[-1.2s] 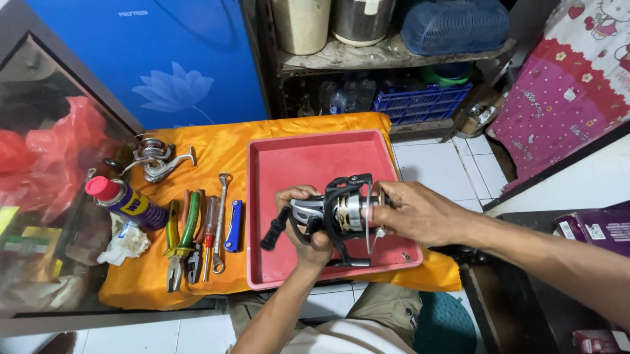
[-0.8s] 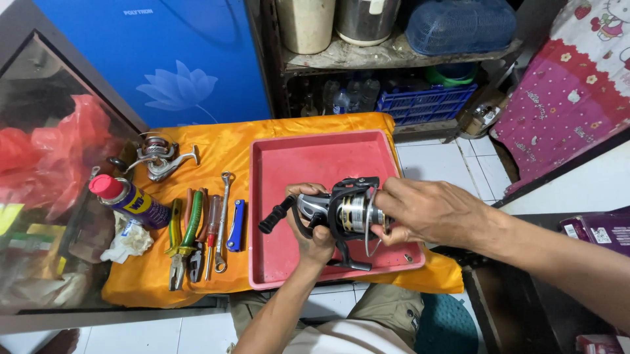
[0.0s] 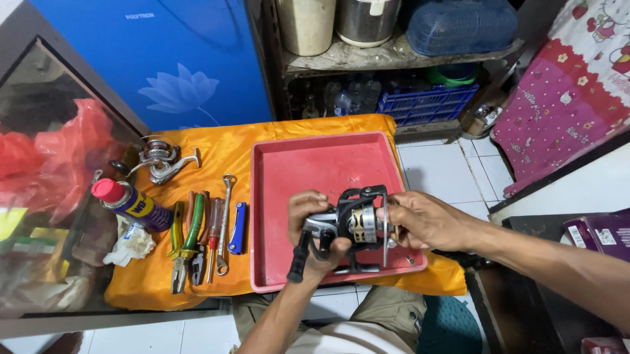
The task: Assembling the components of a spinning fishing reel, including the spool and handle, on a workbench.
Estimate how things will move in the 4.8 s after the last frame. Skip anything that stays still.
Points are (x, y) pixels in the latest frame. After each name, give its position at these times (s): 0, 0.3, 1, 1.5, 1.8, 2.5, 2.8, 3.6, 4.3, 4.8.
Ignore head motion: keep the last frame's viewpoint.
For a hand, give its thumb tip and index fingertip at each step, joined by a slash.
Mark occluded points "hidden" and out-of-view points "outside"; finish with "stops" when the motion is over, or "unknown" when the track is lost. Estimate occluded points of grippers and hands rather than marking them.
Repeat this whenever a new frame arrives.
black and silver spinning fishing reel: (349, 225) (351, 235) (348, 226) (350, 223) (349, 221) (346, 213) (349, 215) (346, 214) (342, 211) (343, 216)
left hand: (351, 242)/(324, 208) (352, 269)/(333, 225) (317, 255)/(337, 194) (343, 268)/(332, 193) (343, 271)/(328, 191) (315, 205)/(341, 191) (316, 200)/(338, 195) (314, 202)/(338, 191) (312, 202)/(334, 187) (314, 211)/(336, 190)
right hand: (376, 210)/(385, 232) (376, 223)/(381, 242) (377, 258)/(389, 227) (386, 255)/(387, 217) (378, 219)/(389, 236) (393, 240)/(380, 199) (399, 236)/(390, 222) (392, 229)/(388, 233) (385, 242)/(381, 197) (382, 244)/(366, 214)

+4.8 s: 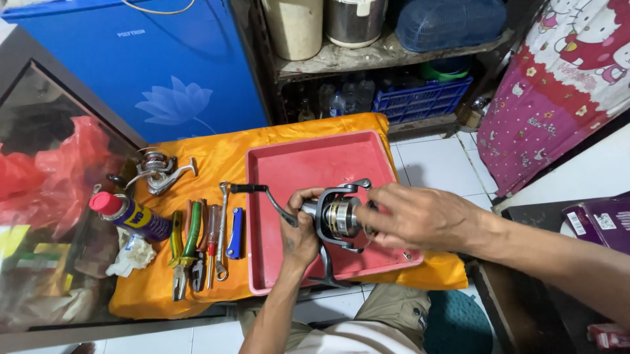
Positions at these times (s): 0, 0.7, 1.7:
left hand: (303, 213)/(327, 190) (298, 228)/(318, 189) (316, 238)/(313, 191)
right hand: (372, 242)/(355, 213) (377, 225)/(346, 218) (369, 232)/(377, 215)

